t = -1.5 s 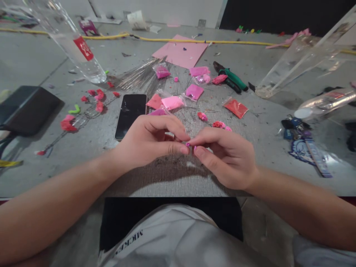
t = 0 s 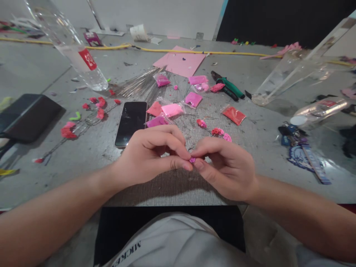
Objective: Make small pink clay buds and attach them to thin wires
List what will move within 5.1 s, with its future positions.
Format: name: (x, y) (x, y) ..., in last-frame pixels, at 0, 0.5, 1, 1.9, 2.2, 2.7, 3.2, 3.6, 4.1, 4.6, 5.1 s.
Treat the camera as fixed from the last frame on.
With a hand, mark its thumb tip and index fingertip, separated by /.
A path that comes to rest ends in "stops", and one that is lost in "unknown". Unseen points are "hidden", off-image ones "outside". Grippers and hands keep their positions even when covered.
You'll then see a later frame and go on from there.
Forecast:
small magenta clay bud: (192, 160) (194, 161) (192, 166) (179, 159) hidden hidden hidden hidden hidden (178, 160) (178, 160)
left hand: (198, 171)/(187, 166) (198, 166)/(195, 165) (193, 178)/(185, 172) (176, 157)/(182, 159) (176, 158)/(181, 157) (175, 138)/(179, 138) (188, 146)/(190, 141) (184, 144)/(184, 141) (178, 144)/(181, 139) (176, 141)/(178, 138) (175, 140)/(177, 139)
right hand: (193, 166)/(192, 162) (192, 167)/(203, 165) (191, 169)/(201, 164) (199, 135)/(205, 137) (197, 137)/(204, 139) (189, 141)/(189, 142) (188, 145)/(185, 146) (203, 134)/(208, 148) (186, 145)/(191, 149) (186, 144)/(189, 138) (188, 139)/(188, 141)

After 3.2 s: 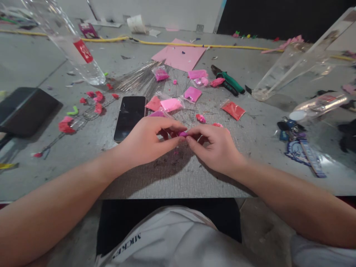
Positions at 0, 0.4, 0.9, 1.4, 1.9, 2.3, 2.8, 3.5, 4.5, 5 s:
magenta clay lump: (182, 134) (181, 134) (175, 137) (176, 138) (176, 138) (176, 138) (176, 138) (176, 138) hidden hidden
left hand: (187, 140)/(188, 135) (183, 138)/(183, 136) (176, 138)/(179, 134) (175, 135)/(177, 133) (174, 135)/(176, 133) (173, 132)/(177, 132) (174, 132)/(175, 133) (175, 133)/(177, 134) (183, 138)/(183, 143) (185, 139)/(183, 144)
right hand: (187, 140)/(184, 141) (202, 128)/(206, 142) (185, 139)/(189, 143) (185, 138)/(188, 133) (187, 133)/(187, 135) (188, 134)/(188, 131) (190, 129)/(196, 130) (194, 125)/(200, 142) (189, 136)/(192, 136) (186, 142)/(187, 144)

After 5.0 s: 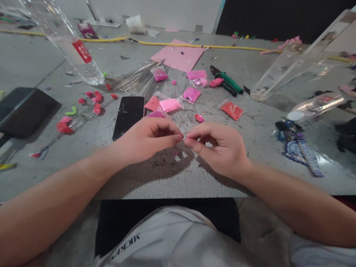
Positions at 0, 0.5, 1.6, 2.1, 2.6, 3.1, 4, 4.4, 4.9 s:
small magenta clay bud: (175, 154) (175, 154) hidden hidden (182, 141) (187, 146) (190, 152) (191, 156) (190, 157)
tiny magenta clay petal: (186, 139) (182, 142) (199, 136) (204, 134) (210, 132) (195, 149) hidden hidden hidden
left hand: (183, 139)/(181, 144) (186, 144)/(183, 148) (179, 145)/(179, 147) (175, 153)/(176, 154) (185, 146)/(181, 146) (190, 154)/(187, 148) (194, 161)/(192, 156) (195, 164)/(198, 161) (192, 165)/(192, 160)
right hand: (184, 142)/(185, 144) (186, 147)/(180, 144) (197, 137)/(201, 141) (195, 130)/(201, 140) (207, 132)/(200, 144) (194, 153)/(192, 159) (192, 157)/(192, 162) (191, 162)/(198, 164) (192, 158)/(198, 165)

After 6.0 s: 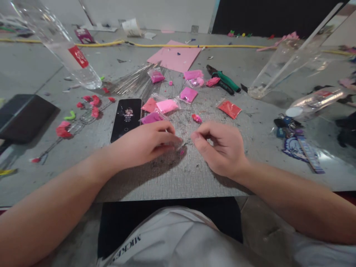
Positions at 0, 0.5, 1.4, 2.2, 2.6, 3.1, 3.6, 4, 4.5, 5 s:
magenta clay lump: hidden (173, 131) (174, 141) (172, 138) hidden hidden hidden hidden hidden hidden
tiny magenta clay petal: hidden hidden hidden hidden (181, 135) (180, 139) (179, 143) (178, 146) (189, 129) hidden
left hand: (172, 146)/(179, 146) (174, 136)/(176, 133) (176, 144)/(177, 143) (172, 130)/(174, 132) (183, 141)/(182, 145) (186, 147)/(182, 154) (183, 148)/(181, 152) (180, 149)/(179, 153) (182, 153)/(181, 151) (184, 155)/(184, 158)
right hand: (194, 135)/(200, 148) (187, 133)/(188, 137) (193, 122)/(194, 134) (183, 131)/(185, 133) (189, 137)/(180, 135) (181, 149)/(175, 147) (183, 149)/(175, 147) (176, 152)/(179, 145) (185, 127)/(194, 136) (192, 123)/(200, 135)

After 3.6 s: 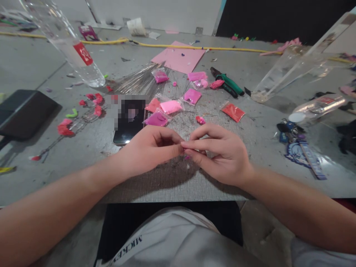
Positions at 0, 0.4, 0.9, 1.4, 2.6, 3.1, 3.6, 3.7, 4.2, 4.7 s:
small magenta clay bud: (187, 156) (187, 156) hidden hidden (195, 139) (197, 138) (199, 148) (199, 148) (199, 149) (191, 159)
tiny magenta clay petal: (185, 146) (183, 149) (195, 131) hidden hidden hidden hidden hidden hidden hidden
left hand: (188, 150)/(186, 155) (185, 151)/(184, 155) (186, 155)/(185, 153) (187, 157)/(187, 160) (193, 143)/(196, 141) (196, 141)/(201, 142) (197, 151)/(207, 148) (196, 152)/(205, 150) (196, 154)/(204, 151) (189, 160)/(192, 161)
right hand: (189, 151)/(181, 149) (182, 154)/(184, 147) (193, 130)/(200, 138) (199, 126)/(206, 138) (197, 146)/(198, 157) (196, 143)/(196, 154) (197, 152)/(204, 160) (196, 156)/(206, 162) (196, 155)/(207, 163) (217, 130)/(214, 142)

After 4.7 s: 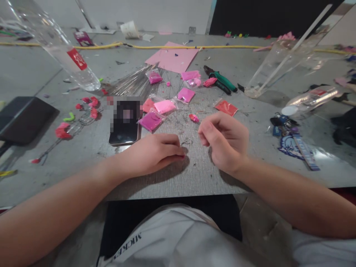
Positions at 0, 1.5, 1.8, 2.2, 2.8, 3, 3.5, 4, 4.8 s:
small magenta clay bud: (184, 156) (173, 156) stops
left hand: (182, 157)/(186, 158) (175, 139)/(174, 136) (181, 140)/(182, 131) (176, 141)/(179, 142) (170, 138)/(175, 136) (167, 139)/(176, 132) (177, 132)/(171, 138) (181, 146)/(176, 150) (178, 147)/(171, 154)
right hand: (203, 125)/(203, 138) (181, 134)/(181, 137) (180, 136)/(179, 138) (179, 136)/(183, 141) (181, 131)/(180, 131) (177, 133)/(180, 134) (180, 134)/(177, 133) (176, 147)/(174, 146) (172, 149)/(177, 146)

